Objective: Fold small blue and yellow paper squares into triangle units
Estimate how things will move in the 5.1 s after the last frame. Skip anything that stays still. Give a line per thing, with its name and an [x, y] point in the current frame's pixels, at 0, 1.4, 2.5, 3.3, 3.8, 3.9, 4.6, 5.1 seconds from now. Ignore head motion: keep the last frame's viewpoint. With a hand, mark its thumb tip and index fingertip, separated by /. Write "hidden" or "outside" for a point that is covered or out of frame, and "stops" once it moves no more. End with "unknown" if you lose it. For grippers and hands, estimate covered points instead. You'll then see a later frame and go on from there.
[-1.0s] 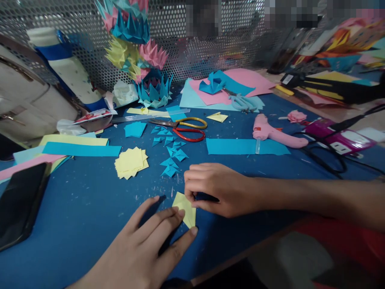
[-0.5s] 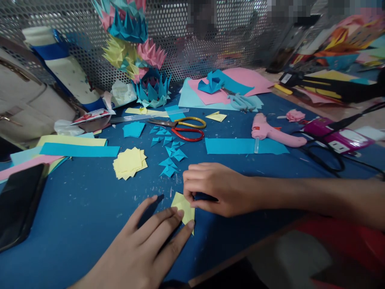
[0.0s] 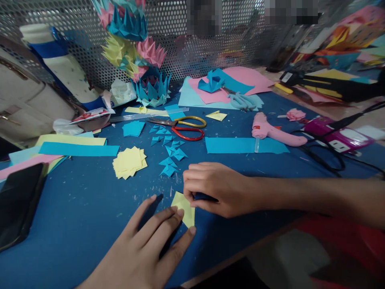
yellow folded paper piece: [184, 209] [184, 207] [184, 208] [184, 207] [185, 208] [186, 207] [196, 210] [198, 211]
left hand: [190, 288]/[194, 230] outside/[198, 224] outside/[198, 226] outside/[196, 218] [204, 255]/[200, 226] [202, 255]/[202, 227] outside/[209, 241] outside/[204, 230]
right hand: [191, 203]/[193, 203] [213, 226]/[191, 220] [189, 200]/[193, 200] [210, 213]/[194, 209] [183, 199]/[177, 192] [181, 200]/[176, 195] [201, 209]/[195, 198] [197, 193]/[196, 198]

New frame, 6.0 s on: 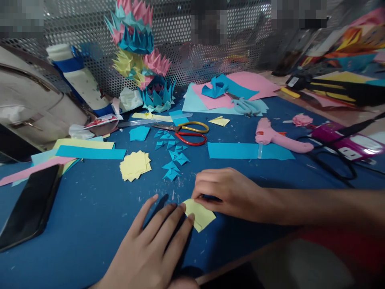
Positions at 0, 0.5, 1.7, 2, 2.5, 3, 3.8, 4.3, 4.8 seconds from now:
left hand: outside/[193, 218] [199, 274]/[193, 213] [202, 271]/[193, 215] [202, 270]/[193, 215] [201, 270]/[193, 213] [204, 281]/[193, 217] [208, 282]/[196, 224] outside/[196, 225] [202, 288]/[191, 226]
right hand: [195, 197]/[198, 202] [197, 200]/[199, 200] [204, 196]/[198, 202] [204, 195]/[196, 199] [206, 199]/[198, 202] [205, 206]/[208, 203] [203, 211]/[188, 204] [197, 214]/[182, 205] [213, 212]/[199, 203]

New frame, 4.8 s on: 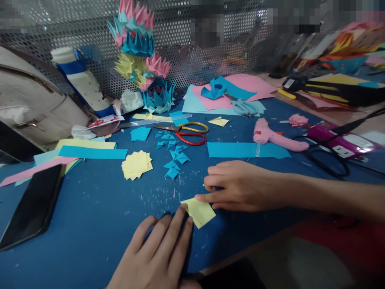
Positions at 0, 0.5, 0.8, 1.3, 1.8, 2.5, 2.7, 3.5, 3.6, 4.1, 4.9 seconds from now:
yellow folded paper piece: [200, 212] [200, 212] [200, 212] [199, 213] [195, 214] [196, 213] [196, 216] [191, 200] [191, 199] [190, 199] [191, 203]
left hand: [204, 280]/[192, 222] outside/[193, 219] [202, 276]/[195, 218] [183, 220]/[186, 216] [184, 201]/[183, 207] [157, 219]/[190, 212] [165, 212]/[190, 211] [168, 220]/[195, 212] [169, 224]/[195, 214] [175, 230]/[192, 214] [177, 237]/[193, 216]
right hand: [213, 208]/[199, 200] [213, 208]/[202, 201] [206, 198]/[205, 200] [197, 199]/[198, 198] [193, 203]/[197, 201] [202, 211]/[204, 205] [199, 234]/[197, 209] [197, 203]/[199, 202] [196, 201]/[198, 202] [195, 207]/[195, 203] [191, 200]/[194, 203]

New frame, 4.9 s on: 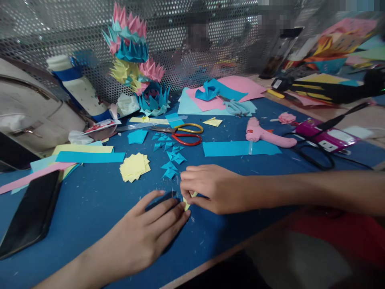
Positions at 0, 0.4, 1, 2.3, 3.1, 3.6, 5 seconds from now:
yellow folded paper piece: [188, 201] [189, 197] [189, 191] [189, 196] [188, 196] [190, 193] [191, 194]
left hand: [175, 234]/[190, 214] [174, 231]/[191, 210] [179, 231]/[192, 209] [167, 227]/[191, 217] [168, 227]/[193, 211] [174, 230]/[190, 211] [172, 232]/[191, 215]
right hand: [188, 198]/[191, 201] [188, 196]/[190, 196] [206, 200]/[197, 196] [199, 201]/[201, 202] [195, 193]/[196, 195] [202, 205]/[198, 201] [192, 187]/[191, 181]

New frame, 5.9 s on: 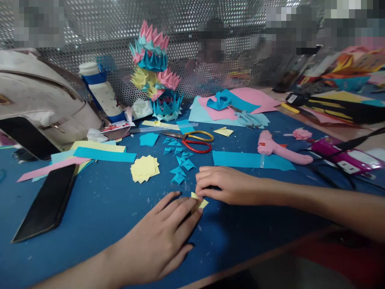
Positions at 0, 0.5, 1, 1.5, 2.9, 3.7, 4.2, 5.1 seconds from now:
yellow folded paper piece: [200, 201] [198, 203] [195, 200] [197, 186] [197, 188] [203, 193] stops
left hand: [192, 244]/[206, 211] [190, 240]/[205, 212] [188, 203]/[187, 194] [195, 177]/[189, 194] [194, 184]/[189, 204] [204, 188]/[194, 204] [206, 189]/[194, 206] [198, 185]/[187, 201]
right hand: [198, 192]/[202, 201] [196, 198]/[189, 194] [198, 201]/[199, 198] [198, 190]/[197, 179] [197, 204]/[196, 203] [200, 210]/[198, 209] [203, 204]/[204, 220] [202, 197]/[210, 221]

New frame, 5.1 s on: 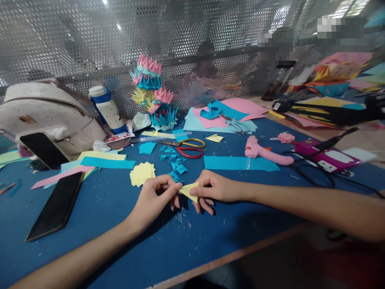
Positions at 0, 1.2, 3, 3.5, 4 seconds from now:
yellow folded paper piece: [190, 191] [159, 161] [140, 148] stops
blue folded paper triangle: hidden [176, 182] [168, 183] [165, 182] [158, 176]
pink hot glue gun: [263, 153] [263, 153] hidden [250, 138] [203, 153]
left hand: [184, 183]/[176, 198] [158, 156]/[155, 158] [165, 185]/[164, 178] [165, 183]/[161, 183] [156, 180]/[155, 179]

